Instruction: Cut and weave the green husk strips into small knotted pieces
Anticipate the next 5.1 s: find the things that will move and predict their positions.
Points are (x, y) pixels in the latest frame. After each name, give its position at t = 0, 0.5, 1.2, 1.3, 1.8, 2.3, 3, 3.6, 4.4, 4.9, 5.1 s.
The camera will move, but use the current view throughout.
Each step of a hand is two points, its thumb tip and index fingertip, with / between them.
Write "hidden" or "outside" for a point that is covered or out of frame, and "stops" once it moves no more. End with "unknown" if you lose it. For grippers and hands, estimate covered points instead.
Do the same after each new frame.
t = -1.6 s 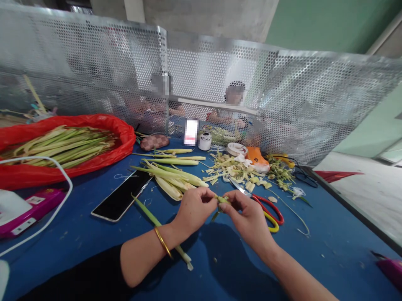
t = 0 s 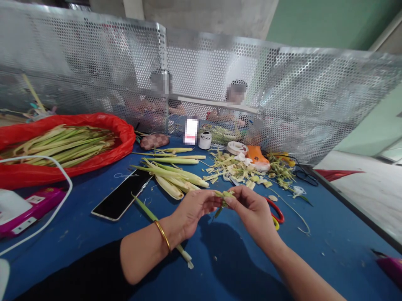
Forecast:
small knotted husk piece: (224, 198) (224, 204) (224, 208) (225, 209) (223, 209) (223, 209) (226, 208) (225, 198) (224, 196) (221, 194) (220, 203)
left hand: (219, 195)/(222, 198) (225, 202)/(225, 204) (219, 199)/(224, 199) (219, 200)/(225, 200) (220, 203)/(221, 209) (220, 204)/(221, 209) (223, 203)/(222, 207) (226, 201)/(219, 197) (230, 200)/(223, 195) (219, 191)/(218, 189) (223, 193)/(221, 198)
right hand: (227, 197)/(228, 198) (224, 199)/(220, 200) (223, 199)/(223, 205) (223, 198)/(223, 205) (223, 201)/(224, 206) (224, 200)/(223, 205) (225, 196)/(226, 201) (228, 192)/(227, 187) (229, 192)/(228, 184) (228, 192)/(230, 198) (225, 198)/(227, 202)

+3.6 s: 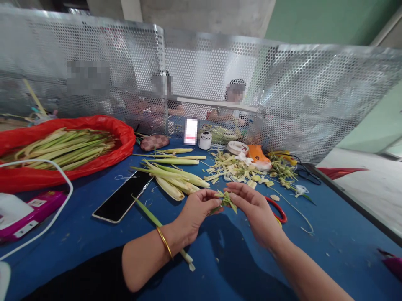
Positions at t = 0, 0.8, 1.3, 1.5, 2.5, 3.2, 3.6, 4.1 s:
small knotted husk piece: (226, 199) (225, 197) (221, 195) (221, 203) (219, 206) stops
left hand: (226, 202)/(220, 197) (230, 200)/(223, 196) (219, 192)/(218, 190) (223, 193)/(222, 199) (219, 200)/(220, 201) (221, 197)/(220, 200) (224, 199)/(222, 205) (222, 200)/(220, 204)
right hand: (229, 192)/(227, 187) (230, 193)/(228, 184) (228, 193)/(230, 198) (225, 199)/(228, 203) (221, 199)/(224, 201) (222, 198)/(224, 203) stops

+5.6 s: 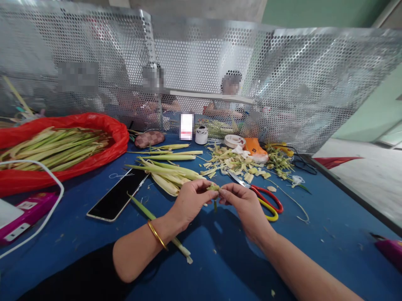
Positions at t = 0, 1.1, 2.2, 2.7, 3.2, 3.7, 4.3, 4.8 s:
small knotted husk piece: (215, 191) (216, 199) (213, 181) (211, 188) hidden hidden hidden hidden
left hand: (220, 192)/(219, 190) (224, 190)/(216, 186) (216, 182)/(219, 189) (214, 183)/(212, 192) (214, 178)/(213, 183) (194, 163)/(196, 169) (183, 158)/(185, 163) (154, 139)/(155, 140)
right hand: (218, 190)/(219, 194) (217, 193)/(215, 188) (215, 191)/(216, 203) (215, 201)/(220, 213) (245, 175)/(244, 183) (260, 152)/(259, 159) (226, 167)/(222, 166) (219, 168)/(217, 168)

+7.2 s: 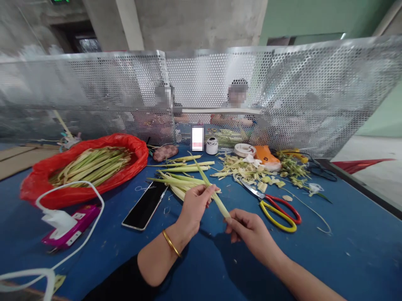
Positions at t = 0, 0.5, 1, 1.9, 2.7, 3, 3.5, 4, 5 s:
narrow rolled green husk: (212, 191) (220, 195) (232, 242) stops
broad green husk leaf: hidden hidden hidden hidden (233, 223) (239, 235) (238, 239) (241, 236) (252, 242)
left hand: (217, 184)/(219, 191) (210, 179)/(208, 190) (184, 171)/(187, 170) (176, 182)/(182, 183) (252, 206)/(245, 209) (249, 206)/(247, 210) (247, 210)/(246, 208) (253, 221)/(243, 216) (249, 205)/(247, 207)
right hand: (224, 216)/(228, 230) (234, 209)/(236, 218) (233, 215)/(236, 216) (233, 217)/(235, 219) (246, 198)/(250, 205) (243, 203)/(244, 205) (243, 207)/(244, 207) (247, 202)/(248, 203) (245, 200)/(248, 206)

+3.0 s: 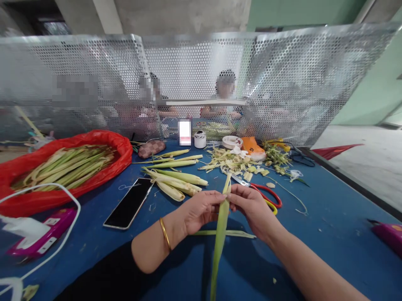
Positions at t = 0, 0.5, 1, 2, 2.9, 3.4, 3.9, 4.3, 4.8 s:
broad green husk leaf: (221, 226) (220, 230) (223, 226) (233, 231) (228, 233) (230, 234) (225, 229) (227, 225) (227, 221)
left hand: (230, 197)/(230, 201) (229, 201)/(229, 199) (234, 211)/(226, 207) (231, 195)/(231, 198) (223, 190)/(219, 190) (224, 193)/(220, 194) (226, 193)/(222, 194) (226, 194)/(221, 194) (229, 193)/(223, 197)

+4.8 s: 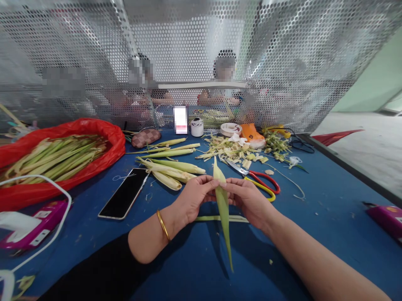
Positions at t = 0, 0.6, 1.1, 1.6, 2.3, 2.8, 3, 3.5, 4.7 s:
broad green husk leaf: (224, 209) (223, 209) (224, 211) (226, 207) (223, 203) (219, 200) (214, 201) (203, 197) (188, 196)
left hand: (226, 181)/(220, 185) (226, 182)/(223, 188) (224, 184)/(224, 188) (226, 182)/(222, 185) (216, 176)/(216, 180) (213, 174)/(212, 178) (215, 174)/(212, 181) (213, 171)/(206, 178) (198, 162)/(193, 171)
right hand: (220, 184)/(222, 189) (221, 185)/(220, 188) (221, 185)/(221, 188) (222, 183)/(224, 189) (224, 183)/(225, 186) (229, 175)/(232, 183) (229, 174)/(234, 183) (233, 172)/(240, 183) (250, 162)/(262, 168)

